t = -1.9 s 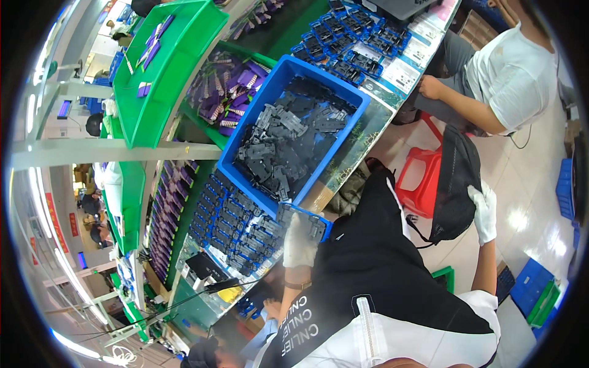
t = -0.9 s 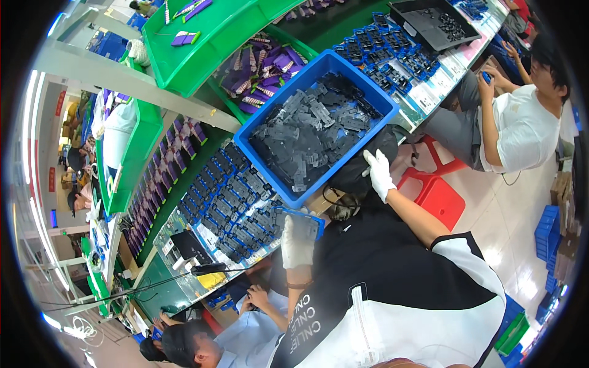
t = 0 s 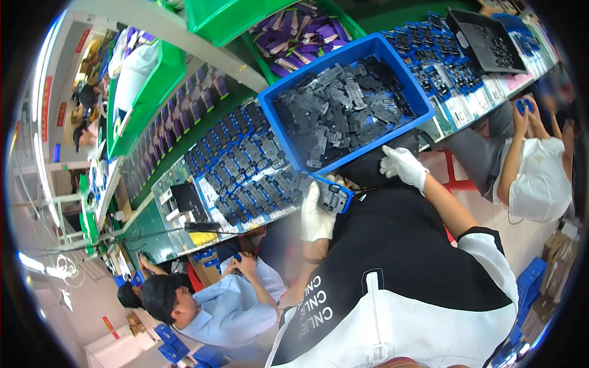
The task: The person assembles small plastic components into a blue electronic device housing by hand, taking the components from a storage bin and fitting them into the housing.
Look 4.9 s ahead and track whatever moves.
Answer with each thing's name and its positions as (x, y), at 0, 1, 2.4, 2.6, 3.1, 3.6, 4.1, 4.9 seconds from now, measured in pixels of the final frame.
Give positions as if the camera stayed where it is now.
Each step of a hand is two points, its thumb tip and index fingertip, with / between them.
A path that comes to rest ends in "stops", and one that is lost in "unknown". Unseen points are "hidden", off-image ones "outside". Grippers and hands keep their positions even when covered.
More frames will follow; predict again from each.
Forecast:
black fabric bag: (375, 166) (395, 153) stops
blue toy car shell: (326, 193) (336, 174) (361, 151) (358, 152) (369, 148) (381, 157) (379, 156) (383, 153)
dark plastic base plate: (325, 195) (336, 183) (381, 91) hidden hidden hidden hidden hidden
black plastic interior insert: hidden hidden (362, 151) (360, 151) (372, 148) (382, 158) (381, 157) (387, 153)
small wheel axle: hidden hidden hidden hidden (404, 123) (411, 111) hidden hidden
left hand: (313, 185)/(321, 178) (345, 177)/(322, 159) (319, 164)/(345, 136) (318, 162)/(348, 135) (333, 152)/(363, 132) (346, 151)/(374, 141) (344, 150)/(374, 140) (350, 151)/(372, 133)
right hand: (385, 148)/(388, 160) (371, 174)/(357, 155) (406, 102)/(398, 91) (392, 112)/(394, 88) (401, 105)/(386, 111) (418, 107)/(419, 100) (452, 47)/(453, 33) (402, 175)/(379, 135)

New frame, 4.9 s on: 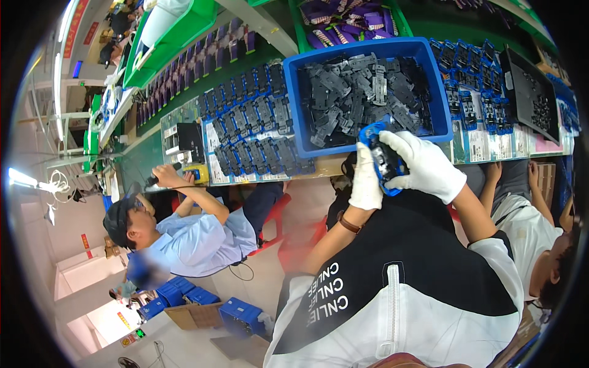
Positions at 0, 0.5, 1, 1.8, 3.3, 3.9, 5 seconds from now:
blue toy car shell: (385, 156) (361, 161) (321, 215) (325, 266) hidden hidden hidden
black plastic interior insert: (388, 158) (388, 159) (330, 184) (340, 184) hidden hidden hidden
blue toy car shell: hidden hidden hidden hidden hidden (470, 112) (335, 165)
left hand: (354, 143)/(382, 133) (330, 151)/(360, 143) (298, 211)/(316, 198) (312, 271)/(317, 263) (352, 161)/(357, 156) (362, 156)/(371, 141) (300, 161)/(328, 137)
right hand: (395, 185)/(387, 138) (388, 176)/(393, 137) (341, 184)/(315, 163) (346, 182)/(330, 179) (490, 127)/(495, 127) (481, 135)/(484, 124) (382, 111)/(377, 101)

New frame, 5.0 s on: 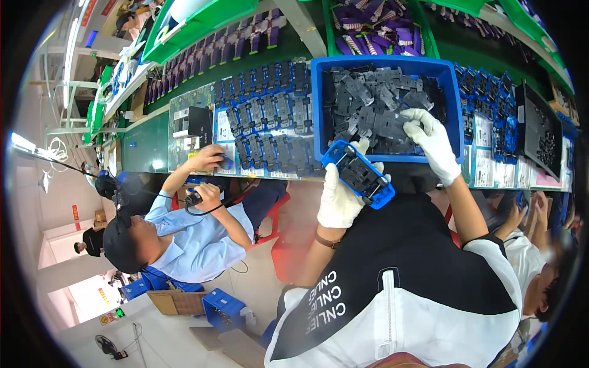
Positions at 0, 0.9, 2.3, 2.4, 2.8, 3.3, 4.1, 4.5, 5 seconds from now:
blue toy car shell: (359, 174) (375, 182) (371, 163) (370, 163) (368, 158) (358, 154) (362, 164) (363, 162) (363, 158)
dark plastic base plate: (396, 124) (420, 123) (403, 167) (400, 166) (382, 162) (357, 152) (362, 167) (360, 170) (359, 165)
left hand: (326, 165)/(354, 146) (345, 165)/(373, 151) (331, 156)/(360, 139) (331, 155)/(363, 138) (329, 154)/(367, 137) (369, 158)/(369, 142) (351, 160)/(346, 144) (368, 167)/(359, 146) (365, 163)/(359, 144)
right hand: (407, 128)/(402, 118) (418, 135)/(415, 125) (385, 191)/(407, 151) (382, 190)/(403, 150) (383, 189)/(394, 149) (375, 178)/(372, 147) (383, 184)/(382, 158) (385, 181)/(387, 158) (375, 173)/(378, 148)

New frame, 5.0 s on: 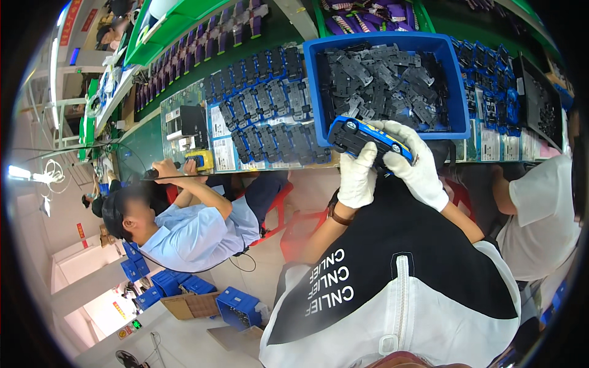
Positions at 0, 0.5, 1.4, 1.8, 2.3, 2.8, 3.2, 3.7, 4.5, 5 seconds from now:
black fabric bag: (439, 152) (439, 152) (439, 152) (439, 152) (404, 160) (382, 160) (386, 159) (401, 162) (404, 153) (404, 153)
blue toy car shell: (371, 140) (365, 140) (359, 138) (329, 136) (289, 151) (287, 154) (320, 150) (349, 148) (351, 149) (340, 154)
dark plastic base plate: (367, 147) (361, 147) (355, 143) (328, 138) (288, 153) (286, 155) (318, 151) (346, 149) (345, 154) (334, 159)
left hand: (374, 145)/(364, 125) (369, 137)/(358, 121) (367, 140)/(359, 123) (331, 130)/(332, 123) (286, 145)/(291, 139) (284, 147)/(293, 143) (319, 142)/(330, 140) (351, 144)/(358, 142) (356, 157)/(351, 132) (347, 157)/(345, 137)
right hand: (386, 155)/(386, 128) (386, 164)/(387, 137) (388, 151)/(385, 136) (438, 146)/(432, 141) (432, 153)/(435, 159) (407, 164)/(410, 157) (400, 163)/(414, 154) (424, 175)/(431, 175) (364, 184)/(375, 160) (364, 186)/(370, 166)

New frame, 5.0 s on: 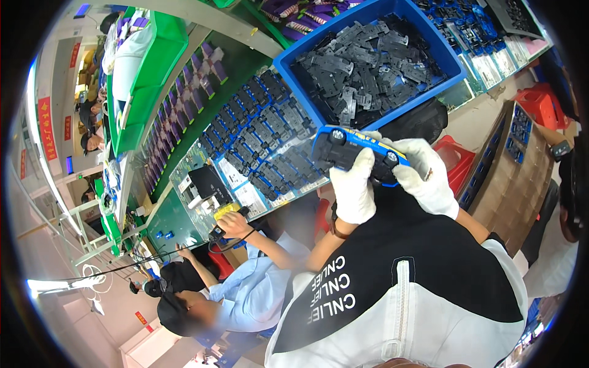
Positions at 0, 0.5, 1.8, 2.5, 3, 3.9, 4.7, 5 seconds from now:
blue toy car shell: (361, 152) (355, 146) (357, 151) (357, 157) (361, 151) (348, 152) stops
dark plastic base plate: (357, 159) (355, 148) (402, 149) (436, 132) (398, 172) (373, 151) (354, 151) (352, 153)
left hand: (369, 151)/(358, 132) (355, 141)/(356, 130) (313, 169)/(347, 131) (319, 169)/(352, 135) (333, 161)/(361, 133) (318, 166)/(349, 124) (351, 152)/(348, 133) (354, 152)/(345, 133)
right hand: (398, 172)/(394, 149) (376, 172)/(388, 128) (379, 182)/(396, 142) (428, 166)/(419, 128) (389, 190)/(398, 151) (378, 176)/(387, 135) (395, 158)/(388, 129) (390, 161)/(381, 138)

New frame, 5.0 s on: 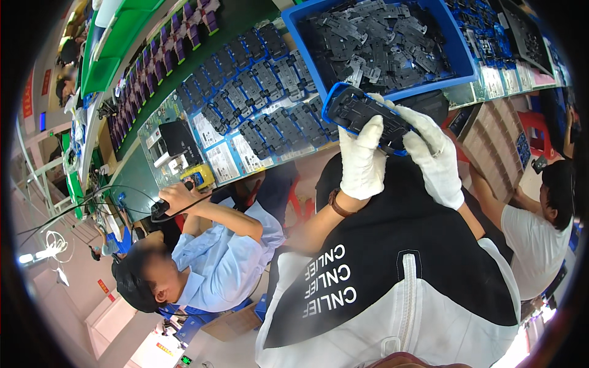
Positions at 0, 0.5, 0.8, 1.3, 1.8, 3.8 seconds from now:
blue toy car shell: (368, 118) (372, 121) (375, 122) (373, 117) (374, 117) (238, 146)
dark plastic base plate: (368, 120) (372, 123) (375, 124) (372, 120) (371, 123) (238, 146)
left hand: (374, 118)/(363, 96) (380, 115)/(368, 98) (386, 117)/(374, 99) (384, 115)/(366, 95) (385, 121)/(370, 92) (240, 132)/(235, 127)
right hand: (409, 137)/(401, 111) (394, 158)/(416, 115) (395, 152)/(410, 118) (406, 137)/(398, 113) (410, 137)/(406, 115) (476, 69)/(478, 71)

